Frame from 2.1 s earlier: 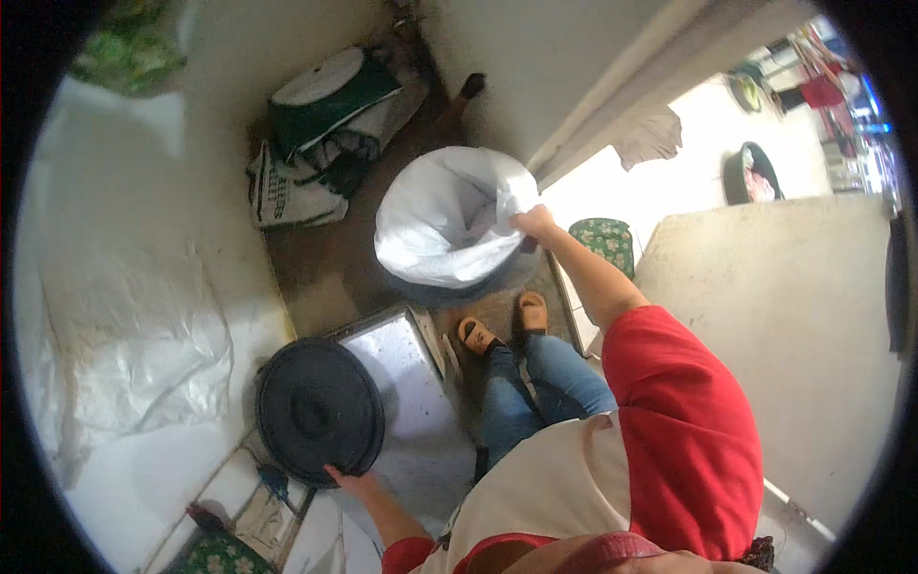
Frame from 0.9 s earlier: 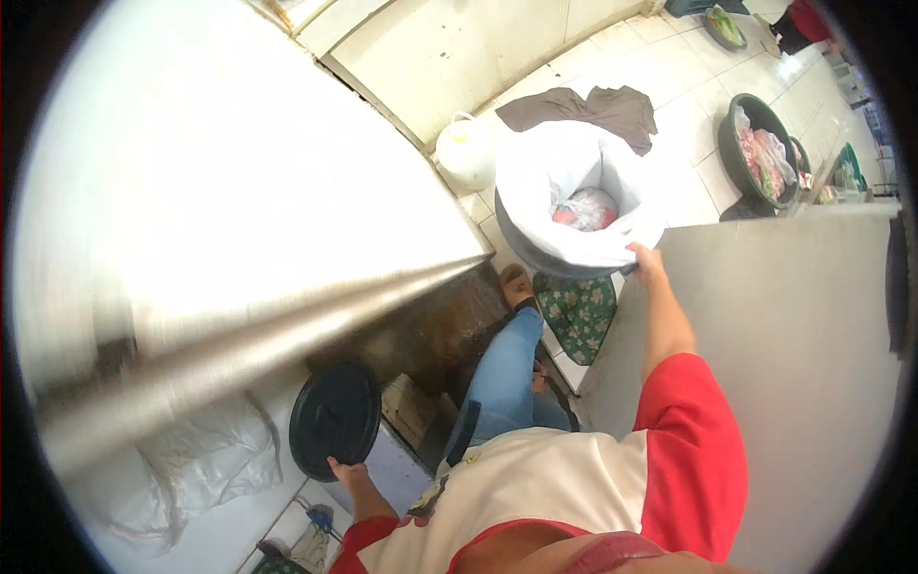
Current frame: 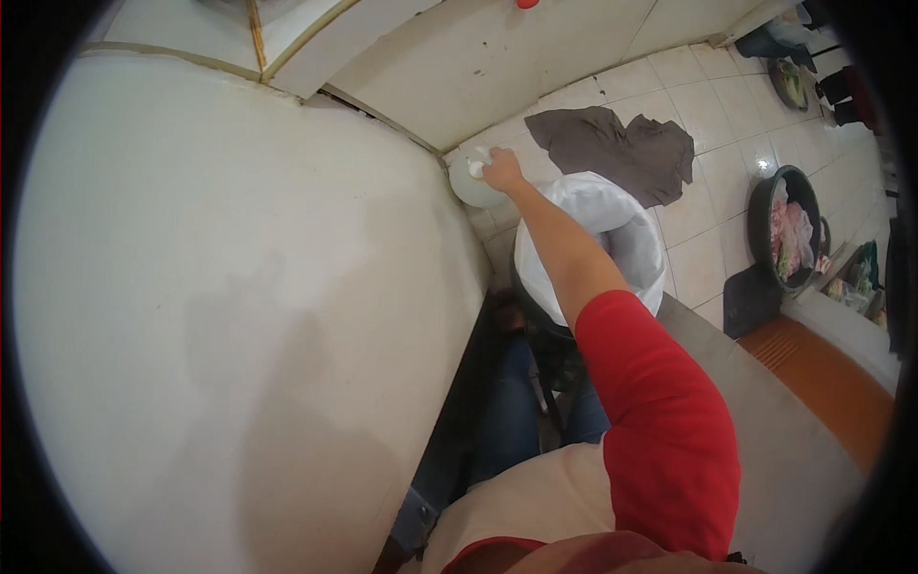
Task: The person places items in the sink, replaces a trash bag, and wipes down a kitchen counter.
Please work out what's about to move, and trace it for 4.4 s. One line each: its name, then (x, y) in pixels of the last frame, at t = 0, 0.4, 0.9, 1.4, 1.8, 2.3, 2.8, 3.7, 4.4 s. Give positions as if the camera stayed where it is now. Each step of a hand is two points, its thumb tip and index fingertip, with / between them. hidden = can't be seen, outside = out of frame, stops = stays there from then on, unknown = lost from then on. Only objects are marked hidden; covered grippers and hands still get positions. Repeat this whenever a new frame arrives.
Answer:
round black bin lid: hidden hidden hidden (388, 486) (415, 470) (464, 456) (572, 407) (505, 193) (550, 94)
white plastic jug: (476, 177) (500, 172) (637, 168) (660, 163) (660, 169) (656, 158) (689, 109) (678, 71) hidden
right hand: (483, 165)/(491, 154) (511, 150)/(515, 158) (648, 163)/(646, 173) (678, 165)/(674, 169) (684, 167)/(682, 174) (666, 141)/(671, 151) (686, 84)/(691, 95) (699, 58)/(703, 54) outside

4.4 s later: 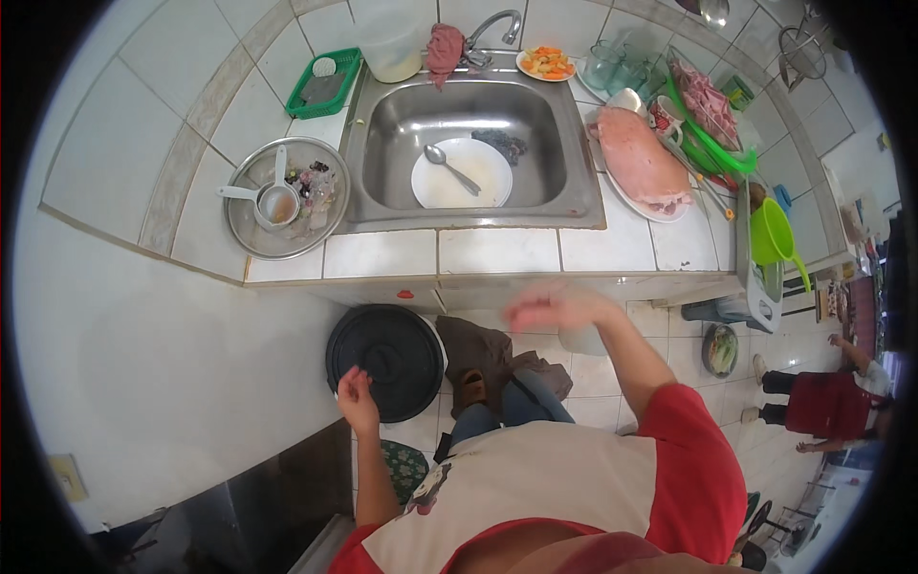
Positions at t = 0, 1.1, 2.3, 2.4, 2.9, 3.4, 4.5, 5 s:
pink cleaning cloth: (443, 52) (443, 52) (393, 152) (396, 164) (399, 170) stops
translucent plastic tub with sponge: (390, 40) (390, 40) (390, 40) (390, 40) (391, 43) (303, 36) (224, 84) (242, 78)
green rectangular plastic basket: (324, 83) (324, 83) (324, 83) (324, 83) (324, 83) (324, 83) (482, 146) (457, 137)
left hand: (361, 376)/(356, 369) (448, 137)/(448, 134) (393, 160)/(380, 135) (392, 174)/(384, 149) (399, 63)/(395, 52) (291, 68)/(295, 53) (199, 118)/(192, 105) (215, 118)/(212, 101)
right hand: (521, 321)/(510, 317) (491, 99)/(487, 101) (471, 113)/(460, 88) (466, 101)/(463, 76) (488, 115)/(486, 113) (396, 94)/(392, 79) (477, 132)/(482, 137) (409, 172)/(399, 163)

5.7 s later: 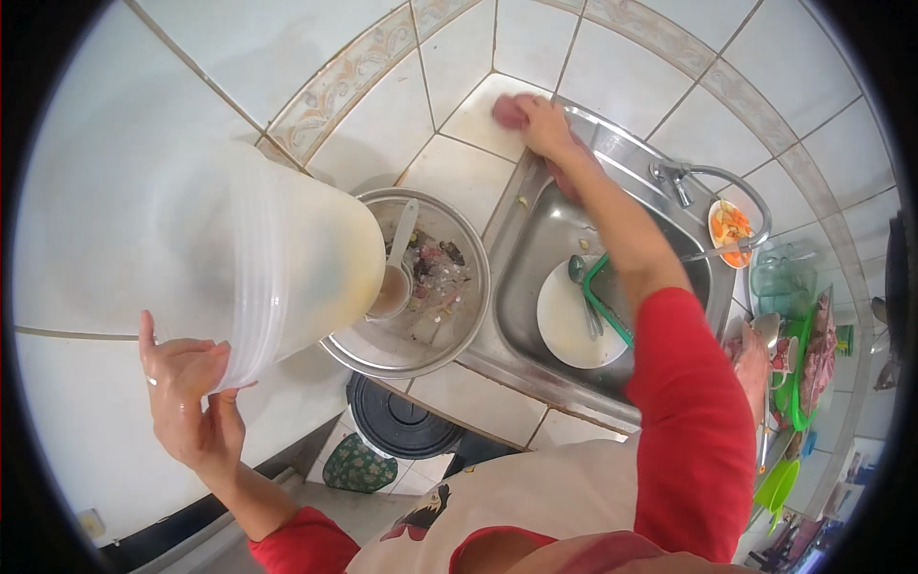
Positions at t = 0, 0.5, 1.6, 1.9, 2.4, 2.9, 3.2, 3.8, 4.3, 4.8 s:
pink cleaning cloth: (514, 115) (467, 138) (518, 231) (697, 93) (554, 43) (595, 196) (599, 126) (410, 64) outside (392, 49)
translucent plastic tub with sponge: (258, 263) (252, 264) (435, 104) (455, 139) (476, 104) (457, 107) (506, 175) (251, 400) (257, 429) (270, 409)
left hand: (238, 367)/(214, 358) (234, 358)/(225, 356) (406, 143)/(404, 119) (441, 170)/(444, 157) (422, 184)/(430, 162) (422, 175)/(420, 159) (445, 263)/(458, 249) (253, 482)/(258, 476) (268, 493)/(266, 493) (279, 474)/(282, 472)
right hand: (524, 123)/(519, 103) (480, 147)/(468, 137) (534, 222)/(513, 219) (685, 106)/(692, 82) (526, 57)/(506, 39) (609, 174)/(598, 154) (595, 143)/(595, 120) (413, 75)/(409, 53) outside (395, 79)/(383, 57)

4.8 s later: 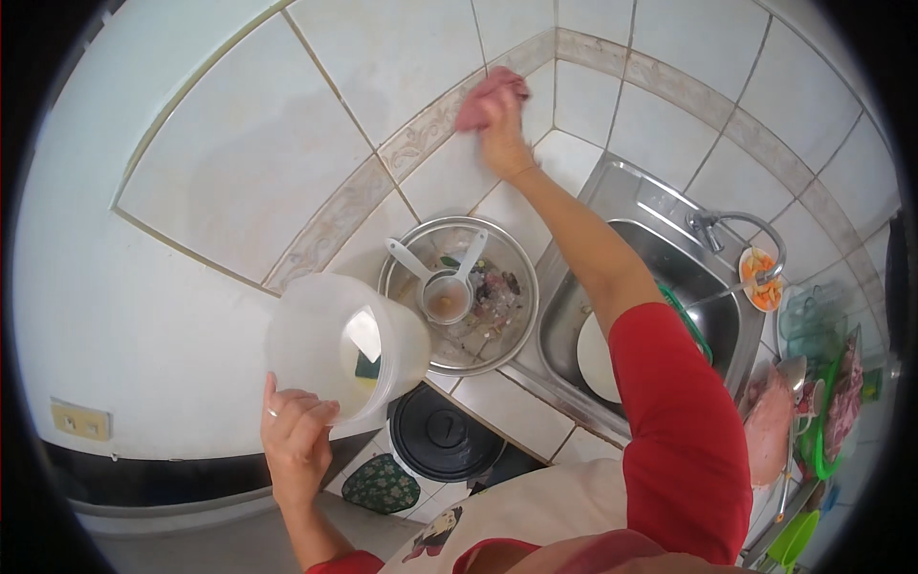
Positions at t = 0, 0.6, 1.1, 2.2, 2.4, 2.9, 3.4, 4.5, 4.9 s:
pink cleaning cloth: (488, 99) (602, 191) (579, 231) (682, 361) (682, 361) hidden hidden hidden hidden
translucent plastic tub with sponge: (346, 352) (497, 156) (567, 136) (565, 152) stops
round metal mesh strainer: (459, 294) (459, 294) (459, 294) (519, 296) (597, 318) (669, 326) stops
wooden skewers: hidden hidden hidden (428, 335) (428, 335) (428, 335) (428, 335) (474, 233) (428, 281)
left hand: (330, 414)/(336, 407) (453, 207)/(460, 194) (550, 141)/(554, 133) (468, 322)/(463, 311) (549, 334)/(542, 319) (527, 274)/(513, 259) (426, 287)/(440, 249) (491, 236)/(485, 234) (435, 292)/(432, 287)
right hand: (488, 123)/(479, 104) (604, 197)/(591, 175) (590, 245)/(573, 237) (720, 257)/(719, 258) (715, 236)/(711, 235) (675, 201)/(661, 197) (735, 255)/(730, 251) (754, 265)/(750, 266) (508, 163)/(507, 155)

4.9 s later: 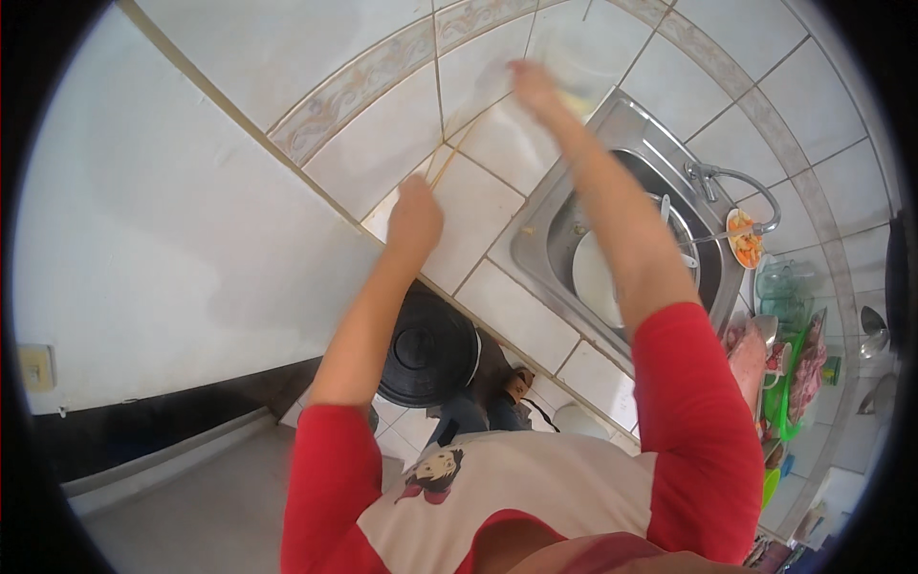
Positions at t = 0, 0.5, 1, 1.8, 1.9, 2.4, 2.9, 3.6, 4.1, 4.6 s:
translucent plastic tub with sponge: (577, 72) (577, 72) (577, 72) (577, 72) (577, 72) (568, 63) (610, 32) (580, 29) (599, 66) (624, 90)
wooden skewers: (442, 161) (377, 198) (383, 186) (443, 180) (461, 180) (594, 56) outside outside (626, 60) (693, 196)
left hand: (413, 197)/(409, 193) (364, 250)/(360, 253) (374, 230)/(373, 230) (407, 209)/(403, 204) (426, 199)/(422, 194) (550, 56)/(557, 52) (580, 2)/outside (533, 14)/(539, 2) (541, 51)/(553, 39) (676, 202)/(671, 211)
right hand: (499, 74)/(496, 68) (495, 181)/(529, 157) (507, 193)/(537, 174) (707, 238)/(705, 235) (711, 222)/(711, 218) (689, 155)/(680, 146) (439, 142)/(465, 116) (583, 100)/(590, 90) (649, 132)/(650, 130) (681, 202)/(680, 207)

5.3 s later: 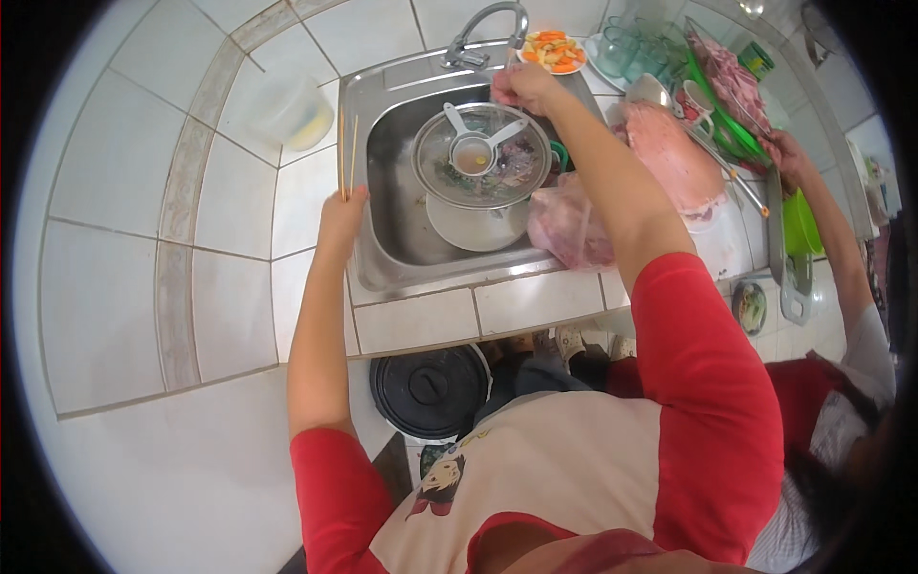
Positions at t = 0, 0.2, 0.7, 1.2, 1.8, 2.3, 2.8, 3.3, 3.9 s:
green rectangular plastic basket: (556, 155) (556, 155) (556, 155) (472, 151) (407, 83) (368, 84) stops
round metal mesh strainer: (480, 156) (480, 156) (450, 147) (356, 174) (405, 207) (402, 216) (415, 197) (431, 185) (455, 172)
nested white measuring cups: (472, 154) (472, 154) (472, 154) (472, 154) (472, 154) (472, 154) (472, 154) (472, 154) (486, 127)
wooden skewers: (347, 165) (361, 199) (397, 185) (291, 228) (331, 227) (335, 242) (348, 226) (371, 206) (382, 183)
clear plastic bag of raw meat: (571, 222) (571, 222) (571, 222) (571, 222) (571, 222) (571, 222) (536, 196) stops
left hand: (362, 184)/(366, 199) (374, 218)/(380, 231) (423, 188)/(429, 193) (325, 231)/(333, 225) (367, 255)/(372, 252) (378, 257)/(382, 253) (383, 240)/(387, 239) (398, 222)/(401, 220) (404, 202)/(399, 213)
right hand: (492, 84)/(491, 84) (485, 112)/(484, 107) (490, 128)/(493, 116) (509, 133)/(520, 133) (464, 55)/(473, 56) (465, 106)/(470, 108) (538, 157)/(541, 152) (474, 163)/(453, 133) (502, 124)/(505, 114)

